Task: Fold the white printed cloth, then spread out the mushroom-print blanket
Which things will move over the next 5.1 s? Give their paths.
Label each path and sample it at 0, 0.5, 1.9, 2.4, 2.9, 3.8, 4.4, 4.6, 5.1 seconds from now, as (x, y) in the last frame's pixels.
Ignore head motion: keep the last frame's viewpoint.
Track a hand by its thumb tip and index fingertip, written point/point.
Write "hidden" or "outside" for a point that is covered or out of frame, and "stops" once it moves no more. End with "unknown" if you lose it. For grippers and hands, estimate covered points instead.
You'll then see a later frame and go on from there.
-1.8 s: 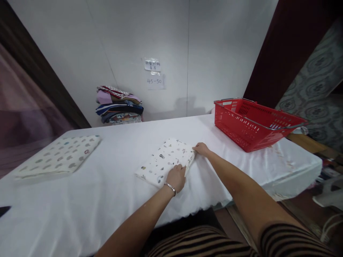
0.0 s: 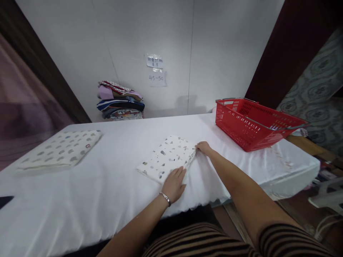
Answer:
white printed cloth: (168, 158) (166, 158) (169, 165) (166, 159) (161, 157) stops
left hand: (183, 184)/(186, 170) (190, 184)/(186, 167) (163, 163)/(158, 156) (141, 152)/(138, 150) (148, 168)/(148, 163) (154, 174)/(156, 173) (159, 177)/(163, 172) stops
right hand: (195, 146)/(196, 147) (183, 146)/(184, 139) (175, 143)/(176, 139) unknown

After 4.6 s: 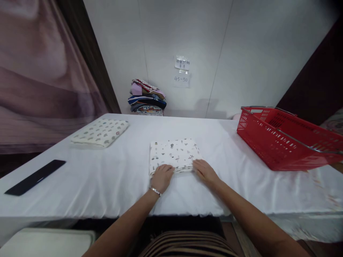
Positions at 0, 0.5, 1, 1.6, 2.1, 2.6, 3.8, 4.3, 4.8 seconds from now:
left hand: (172, 172)/(176, 170) (172, 173)/(176, 169) (172, 173)/(176, 170) (173, 178)/(176, 171) (176, 179)/(176, 170) (168, 166)/(165, 158) (158, 165)/(160, 165) (163, 166)/(164, 168) (166, 167)/(166, 169)
right hand: (196, 170)/(191, 163) (199, 153)/(198, 153) (199, 151)/(199, 153) (196, 149)/(197, 147) (187, 154)/(189, 148) (190, 150)/(192, 145) (183, 170)/(181, 171) (182, 168)/(181, 171) (183, 167)/(182, 171)

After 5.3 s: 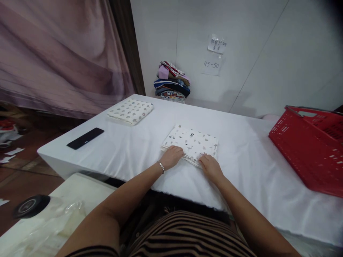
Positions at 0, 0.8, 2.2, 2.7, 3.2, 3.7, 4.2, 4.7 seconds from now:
left hand: (182, 155)/(183, 156) (175, 151)/(177, 152) (172, 149)/(173, 149) (170, 151)/(171, 151) (168, 149)/(172, 149) (168, 149)/(171, 149) (171, 151)/(174, 150) (172, 150)/(174, 151)

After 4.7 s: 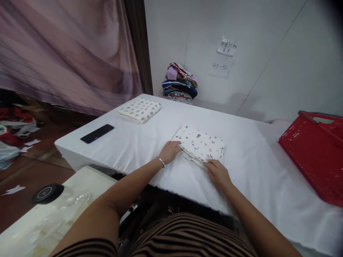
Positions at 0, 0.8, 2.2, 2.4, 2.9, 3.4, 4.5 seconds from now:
left hand: (178, 150)/(180, 151) (189, 154)/(190, 157) (199, 162)/(201, 163) (203, 163)/(203, 163) (206, 163)/(207, 165) (205, 164)/(207, 166) (172, 150)/(177, 147)
right hand: (209, 167)/(204, 164) (209, 166)/(203, 163) (211, 163)/(206, 158) (211, 164)/(206, 158) (216, 166)/(210, 159) (213, 169)/(209, 161) (214, 174)/(208, 167)

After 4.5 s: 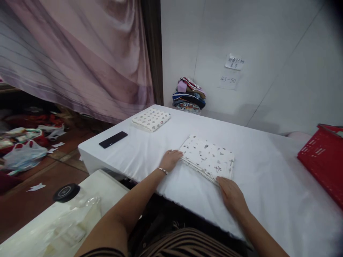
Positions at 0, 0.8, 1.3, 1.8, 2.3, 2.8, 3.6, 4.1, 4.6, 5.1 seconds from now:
white printed cloth: (207, 158) (204, 156) (204, 155) (212, 163) stops
left hand: (180, 158)/(185, 156) (181, 150)/(178, 149) (184, 150)/(178, 152) (198, 138)/(197, 134) (201, 171)/(201, 166) (204, 182)/(205, 178) (197, 181)/(198, 180) (193, 181)/(199, 181) (192, 183)/(196, 182) (198, 167)/(193, 169)
right hand: (223, 187)/(216, 178) (231, 176)/(227, 169) (225, 152)/(226, 148) (235, 177)/(240, 183) (245, 188)/(241, 184) (239, 189)/(234, 184) (238, 192)/(232, 185) (240, 193)/(235, 184) (240, 195)/(234, 185) (238, 191)/(233, 184)

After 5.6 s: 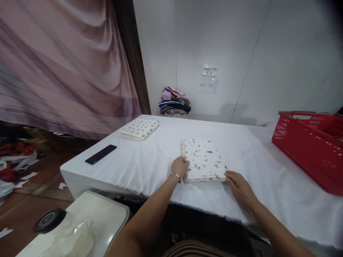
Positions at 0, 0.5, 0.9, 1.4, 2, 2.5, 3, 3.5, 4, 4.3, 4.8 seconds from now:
left hand: (187, 163)/(185, 165) (188, 156)/(185, 159) (188, 152)/(185, 156) (185, 151)/(184, 153) (183, 146)/(182, 148) (184, 145)/(182, 147) (187, 173)/(190, 170) (187, 177)/(191, 176) (185, 176)/(190, 175) (186, 178)/(190, 175) (188, 181)/(189, 176)
right hand: (228, 179)/(224, 175) (227, 179)/(224, 175) (228, 179)/(224, 175) (227, 179)/(223, 175) (227, 180)/(223, 175) (228, 180)/(224, 175) (229, 180)/(224, 174) (232, 180)/(227, 174) (233, 179)/(229, 172) (232, 171)/(230, 173) (227, 171)/(227, 165)

